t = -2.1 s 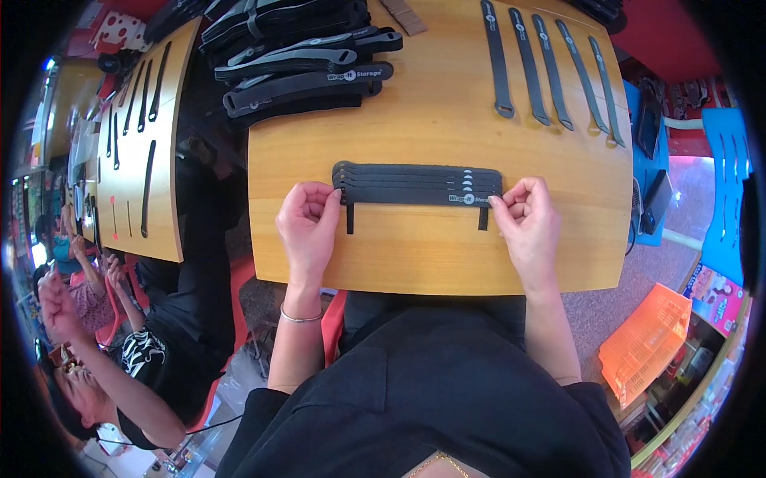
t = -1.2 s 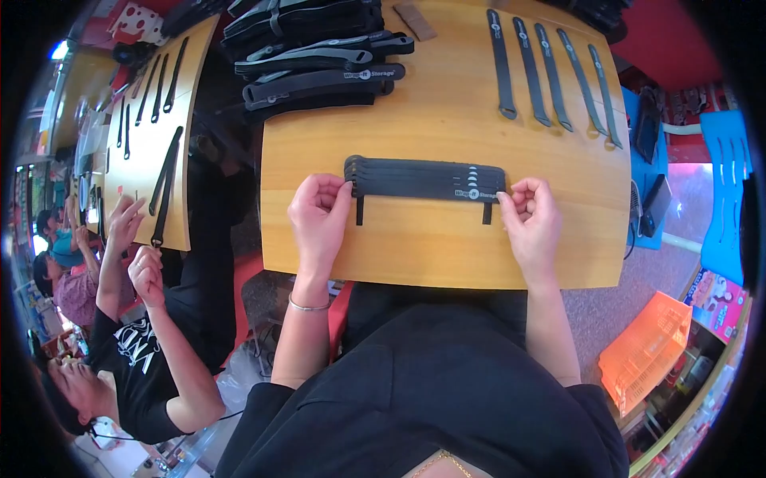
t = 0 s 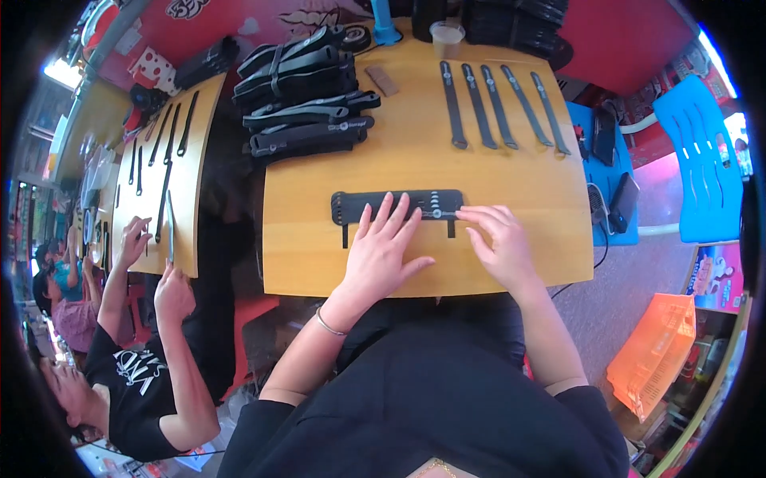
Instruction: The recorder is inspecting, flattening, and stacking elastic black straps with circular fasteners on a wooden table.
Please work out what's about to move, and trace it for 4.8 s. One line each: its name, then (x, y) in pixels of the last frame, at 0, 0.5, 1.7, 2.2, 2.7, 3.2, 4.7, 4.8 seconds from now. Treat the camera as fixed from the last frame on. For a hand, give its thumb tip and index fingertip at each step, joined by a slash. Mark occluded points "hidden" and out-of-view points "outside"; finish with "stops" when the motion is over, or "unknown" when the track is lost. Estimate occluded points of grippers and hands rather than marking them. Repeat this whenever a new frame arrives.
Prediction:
dark gray logo strap: (454, 105) (454, 105) (396, 104) (411, 158) (402, 236) (397, 228) (394, 219) (394, 219)
left hand: (430, 250)/(420, 208) (470, 151)/(471, 131) (415, 141)/(408, 125) (410, 211)/(418, 198) (345, 251)/(348, 240) (337, 232)/(335, 215) (336, 223)/(323, 214) (336, 223)/(323, 214)

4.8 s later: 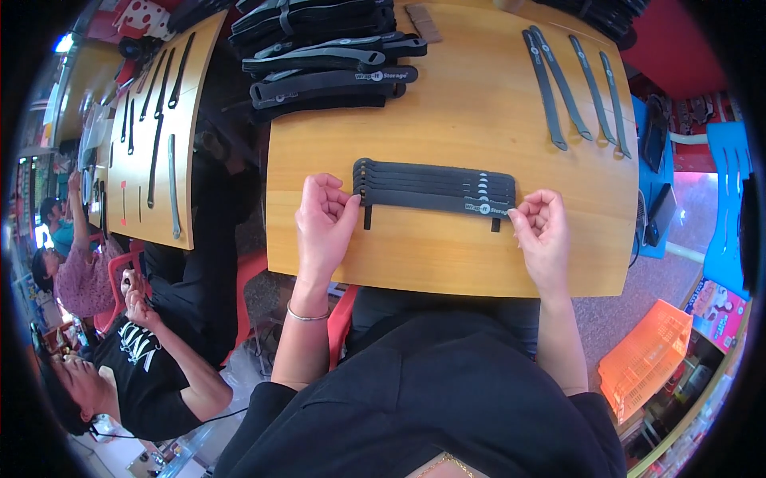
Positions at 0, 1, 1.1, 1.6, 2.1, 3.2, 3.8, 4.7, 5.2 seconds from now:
dark gray logo strap: (546, 90) (546, 90) (546, 90) (546, 90) (546, 90) (546, 90) (546, 90) (546, 87) (473, 127)
left hand: (358, 193)/(343, 183) (358, 194)/(344, 182) (358, 195)/(344, 182) (358, 195)/(345, 183) (359, 195)/(348, 184) (482, 259)/(481, 203) (485, 245)/(489, 198) (509, 206)/(512, 183) (487, 156)/(503, 157)

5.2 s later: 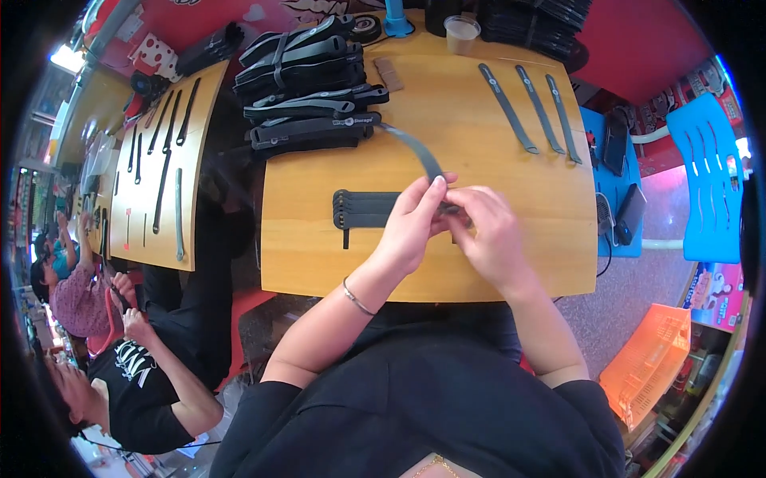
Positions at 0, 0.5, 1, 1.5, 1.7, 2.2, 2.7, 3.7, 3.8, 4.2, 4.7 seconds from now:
dark gray logo strap: (425, 155) (453, 240) (396, 241) (398, 227) stops
left hand: (438, 177)/(455, 178) (402, 265)/(414, 253) (339, 240)/(342, 233) (338, 225)/(337, 222) stops
right hand: (454, 212)/(457, 193) (470, 232)/(455, 218) (471, 242)/(468, 233) (477, 230)/(481, 225) unknown

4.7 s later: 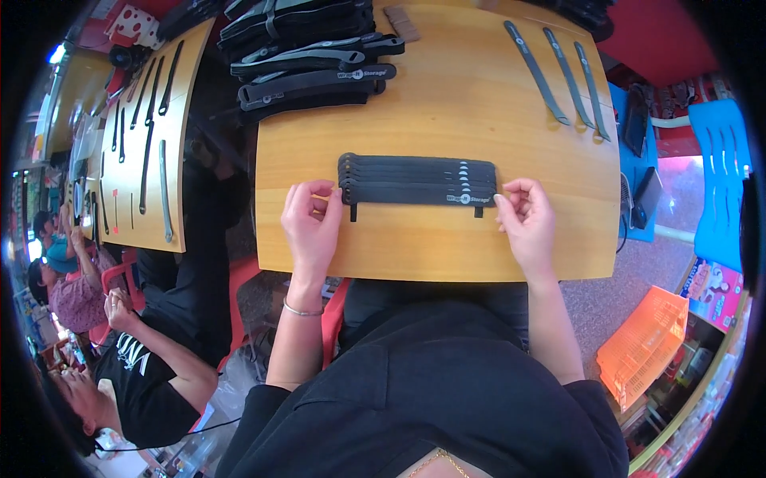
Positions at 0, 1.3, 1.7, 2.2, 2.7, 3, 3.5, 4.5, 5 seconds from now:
dark gray logo strap: (537, 73) (522, 82) (519, 205) (440, 238) (427, 219) (420, 208) (419, 202) stops
left hand: (341, 193)/(337, 187) (457, 247)/(457, 194) (451, 231)/(445, 194) (377, 242)/(373, 232) (347, 220)/(347, 211) (344, 205)/(342, 200) stops
right hand: (497, 199)/(507, 190) (527, 88)/(539, 74) (494, 194)/(498, 187) (503, 241)/(505, 231) (511, 220)/(510, 208) (504, 211)/(507, 203) (501, 204)/(503, 198) (498, 203)/(509, 197) (498, 203)/(510, 197)

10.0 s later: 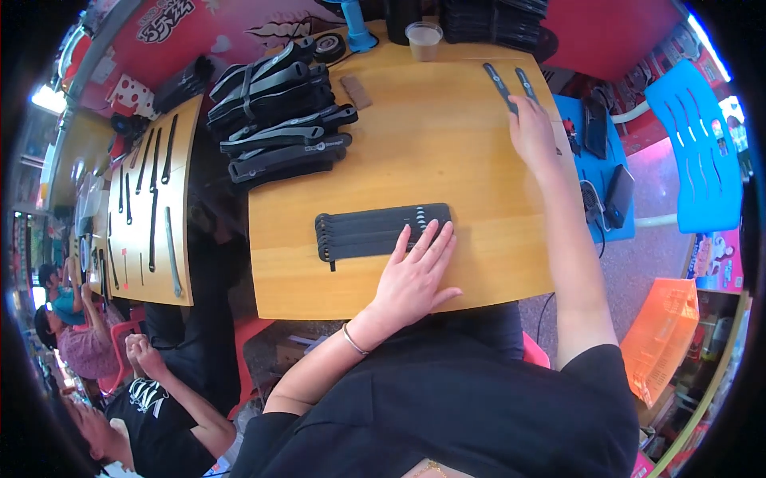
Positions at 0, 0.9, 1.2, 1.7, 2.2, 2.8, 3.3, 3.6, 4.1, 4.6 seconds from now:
dark gray logo strap: (511, 105) (461, 262) (406, 267) (387, 258) (387, 253) stops
right hand: (515, 110)/(516, 94) (452, 261)/(456, 251) (477, 253)/(475, 245) (462, 246)/(457, 236) (459, 241)/(465, 235) stops

